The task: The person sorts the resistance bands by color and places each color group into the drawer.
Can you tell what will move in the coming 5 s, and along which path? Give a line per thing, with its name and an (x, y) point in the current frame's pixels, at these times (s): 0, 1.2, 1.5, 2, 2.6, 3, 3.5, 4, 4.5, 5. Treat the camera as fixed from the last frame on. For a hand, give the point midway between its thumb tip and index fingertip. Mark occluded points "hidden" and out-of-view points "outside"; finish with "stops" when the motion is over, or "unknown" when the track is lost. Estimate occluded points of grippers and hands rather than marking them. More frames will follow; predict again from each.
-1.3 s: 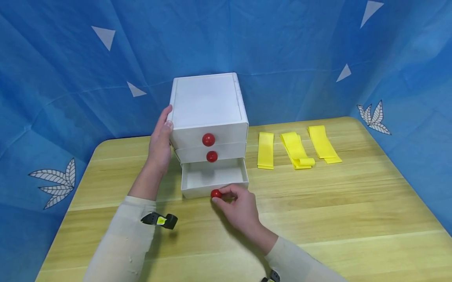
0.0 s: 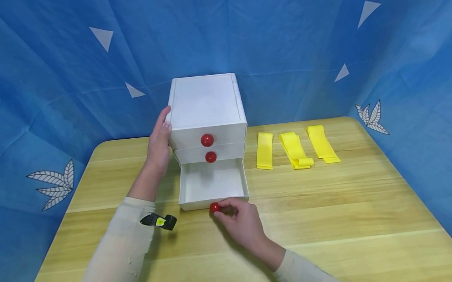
right hand: (217, 210) (259, 172) (261, 160) (261, 143) (264, 135) (266, 133) (268, 134) (269, 138) (271, 137) (279, 134)

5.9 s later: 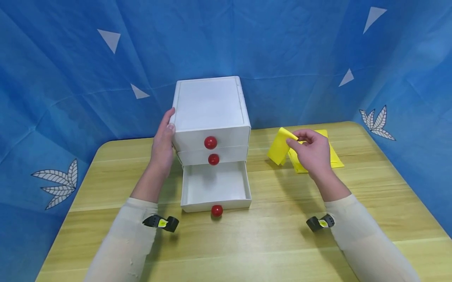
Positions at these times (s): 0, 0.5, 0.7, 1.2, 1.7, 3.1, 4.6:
yellow resistance band: (280, 146) (274, 151) (271, 152) (246, 163) (215, 173) (207, 186) (226, 187)
right hand: (289, 138) (286, 143) (282, 145) (258, 155) (224, 165) (215, 175) (247, 167)

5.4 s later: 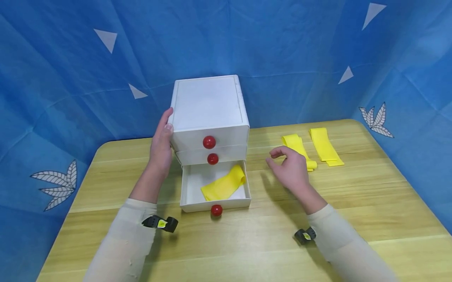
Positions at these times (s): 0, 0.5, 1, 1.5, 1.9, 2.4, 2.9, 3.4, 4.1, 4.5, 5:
yellow resistance band: (297, 147) (297, 147) (297, 147) (297, 147) (297, 147) (297, 147) (297, 147) (297, 147) (301, 157) (304, 155) (307, 153)
right hand: (270, 157) (292, 146) (302, 139) (300, 141) (297, 140) (296, 136) (298, 139) (296, 141) (300, 141) (305, 140) (312, 138)

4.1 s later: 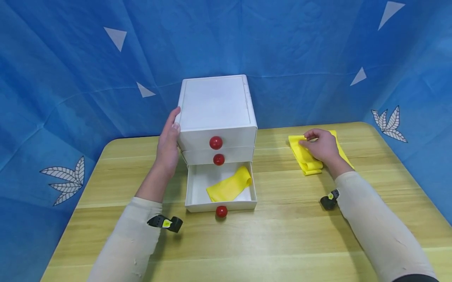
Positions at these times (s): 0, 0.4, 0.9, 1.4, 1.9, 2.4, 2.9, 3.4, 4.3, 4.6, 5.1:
yellow resistance band: (304, 155) (306, 154) (307, 152) (309, 144) (298, 145) (282, 149) (256, 158) (234, 175) (199, 183) (201, 186) (207, 186)
right hand: (303, 140) (308, 139) (313, 137) (316, 133) (309, 135) (294, 139) (266, 148) (240, 163) (205, 174) (208, 176) (219, 177)

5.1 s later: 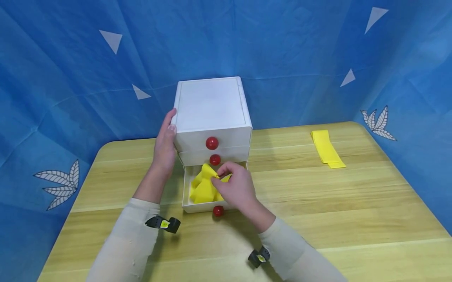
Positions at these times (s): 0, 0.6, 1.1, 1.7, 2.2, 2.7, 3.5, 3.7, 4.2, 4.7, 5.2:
yellow resistance band: (203, 186) (210, 186) (216, 182) stops
right hand: (216, 177) (227, 179) (238, 177) (253, 171) (274, 163) (290, 153) (315, 131) (316, 132) (318, 132) (319, 131) (323, 130)

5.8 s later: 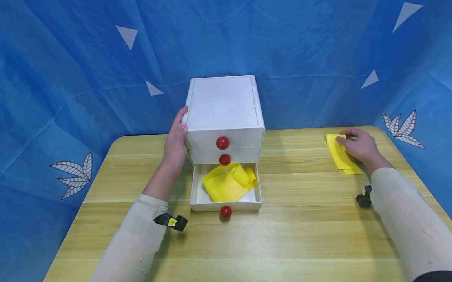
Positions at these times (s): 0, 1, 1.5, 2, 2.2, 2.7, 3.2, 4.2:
yellow resistance band: (341, 154) (342, 155) (343, 154) (345, 154) (345, 153) (346, 152) (341, 149) (316, 152)
right hand: (339, 135) (343, 136) (347, 137) (352, 136) (353, 136) (356, 136) (355, 135) (331, 137)

